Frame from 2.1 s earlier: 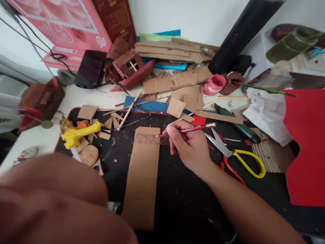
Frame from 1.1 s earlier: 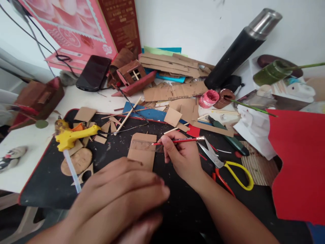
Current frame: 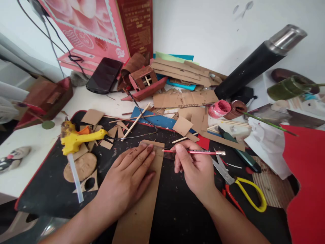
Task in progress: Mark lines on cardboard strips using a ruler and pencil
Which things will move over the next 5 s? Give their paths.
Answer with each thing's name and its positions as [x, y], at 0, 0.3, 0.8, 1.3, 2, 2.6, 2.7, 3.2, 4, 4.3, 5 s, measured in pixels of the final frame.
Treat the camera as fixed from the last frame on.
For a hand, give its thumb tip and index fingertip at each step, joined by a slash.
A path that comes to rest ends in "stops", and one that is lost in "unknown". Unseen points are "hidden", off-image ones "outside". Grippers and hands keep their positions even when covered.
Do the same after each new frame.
red pencil: [193, 152] [195, 151] [194, 149] [195, 146] [193, 145] [192, 144] stops
right hand: [176, 144]/[172, 153] [178, 143]/[173, 151] [176, 141]/[173, 150] [179, 138]/[174, 148] [176, 137]/[172, 147] [176, 137]/[172, 146] [176, 136]/[172, 145] stops

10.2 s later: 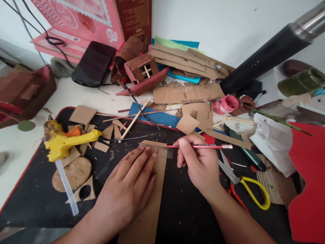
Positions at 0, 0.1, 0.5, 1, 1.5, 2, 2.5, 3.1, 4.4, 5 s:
red pencil: [199, 146] [198, 146] [198, 146] [198, 146] [187, 152] [180, 156] stops
right hand: [178, 138]/[175, 149] [179, 139]/[174, 148] [179, 138]/[175, 148] [179, 138]/[175, 148] [167, 149]/[163, 150] [161, 149]/[153, 151] stops

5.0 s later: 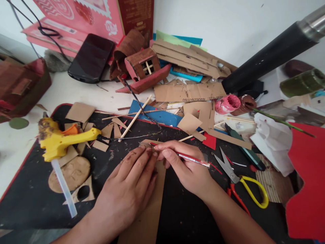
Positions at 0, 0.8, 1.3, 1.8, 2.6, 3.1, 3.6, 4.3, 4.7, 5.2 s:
red pencil: [181, 155] [192, 152] [192, 152] [193, 151] [183, 158] [190, 154] [191, 152] stops
right hand: [162, 150]/[153, 151] [176, 143]/[166, 153] [177, 143]/[167, 152] [178, 142]/[168, 153] [165, 152]/[156, 158] [173, 146]/[164, 154] [174, 144]/[165, 155] [178, 144]/[169, 152] [175, 145]/[167, 152] [175, 143]/[167, 152]

